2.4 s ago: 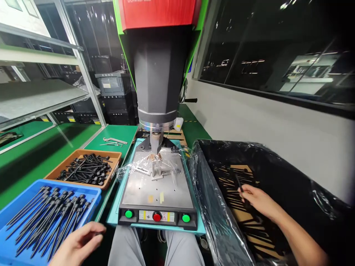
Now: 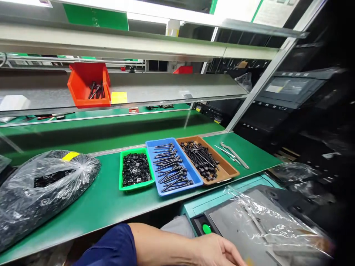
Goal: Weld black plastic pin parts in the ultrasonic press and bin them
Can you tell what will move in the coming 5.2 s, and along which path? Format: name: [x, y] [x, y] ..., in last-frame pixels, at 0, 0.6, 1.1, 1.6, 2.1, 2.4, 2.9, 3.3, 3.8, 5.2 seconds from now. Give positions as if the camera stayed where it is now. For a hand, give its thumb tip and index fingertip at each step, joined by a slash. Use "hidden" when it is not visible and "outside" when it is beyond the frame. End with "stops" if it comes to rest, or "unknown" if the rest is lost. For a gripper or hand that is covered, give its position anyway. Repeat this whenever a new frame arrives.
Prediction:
clear plastic film sheet: [272, 222] [272, 222] [272, 222] [286, 229] [298, 235] [302, 234] [303, 228] [307, 233] [324, 243] [326, 258]
left hand: outside outside outside [296, 245]/[298, 240] outside/[328, 254] outside/[332, 252] [328, 253]/[327, 239] [330, 250]/[327, 234] outside/[353, 255] outside/[332, 264]

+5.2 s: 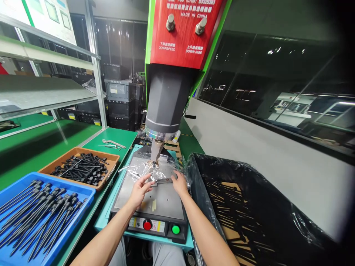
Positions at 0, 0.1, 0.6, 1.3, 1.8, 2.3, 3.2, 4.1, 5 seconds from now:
black plastic pin: hidden hidden hidden hidden hidden hidden hidden [153, 171] [146, 201]
clear plastic film sheet: [154, 172] [154, 172] [153, 173] [151, 173] [151, 173] [151, 173] [151, 173] [148, 169] [146, 174]
left hand: [153, 182]/[151, 175] [152, 182]/[150, 175] [150, 183]/[150, 180] [144, 194]/[144, 192] [119, 215]/[115, 200] [118, 217]/[114, 201] [136, 207]/[137, 202] [142, 178]/[143, 166] [138, 186]/[136, 176]
right hand: [174, 176]/[173, 171] [173, 177]/[172, 173] [167, 188]/[170, 180] [175, 210]/[176, 204] [180, 229]/[186, 214] [179, 230]/[186, 215] [179, 229]/[186, 215] [154, 175]/[158, 165] [151, 194]/[150, 190]

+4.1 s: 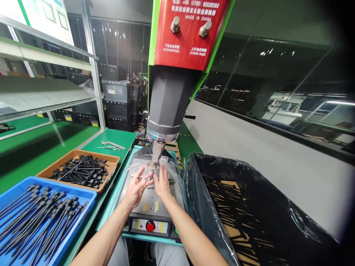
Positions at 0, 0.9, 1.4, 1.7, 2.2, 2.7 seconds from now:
black plastic pin: [155, 171] [151, 202] [131, 199] hidden hidden hidden
left hand: [144, 179]/[145, 168] [140, 187]/[138, 177] [134, 212]/[131, 213] [98, 175]/[98, 177] [129, 193]/[128, 192] [147, 185]/[148, 185]
right hand: [155, 175]/[159, 165] [154, 195]/[152, 191] [144, 202]/[145, 192] [150, 212]/[149, 206] [163, 208]/[161, 206] [182, 181]/[181, 180]

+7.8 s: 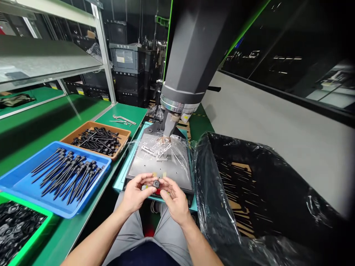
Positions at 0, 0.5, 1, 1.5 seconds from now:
black plastic pin: [156, 185] [164, 180] [165, 182] [166, 154]
left hand: [156, 189]/[153, 175] [162, 182]/[162, 172] [160, 159]/[161, 154] [162, 152]/[161, 142]
right hand: [162, 190]/[160, 177] [167, 179]/[166, 174] [167, 172]/[167, 170] [165, 153]/[162, 148]

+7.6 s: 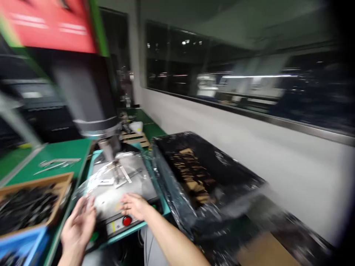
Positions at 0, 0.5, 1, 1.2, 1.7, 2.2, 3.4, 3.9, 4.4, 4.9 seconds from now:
clear plastic film sheet: [114, 174] [114, 174] [114, 174] [114, 174] [114, 174] [114, 174] [114, 174] [114, 174] [107, 175] [106, 176]
left hand: [85, 199]/[90, 192] [85, 204]/[87, 190] [91, 199]/[92, 189] [92, 199]/[93, 189] [91, 216]/[85, 204] [88, 238]/[79, 232] [98, 225]/[96, 214] [103, 196]/[97, 182] [101, 189]/[98, 176] [101, 185]/[97, 173]
right hand: [126, 194]/[122, 198] [129, 173]/[123, 175] [131, 174]/[127, 176] [132, 174]/[128, 176] [135, 186]/[131, 189] [150, 209]/[157, 193] unknown

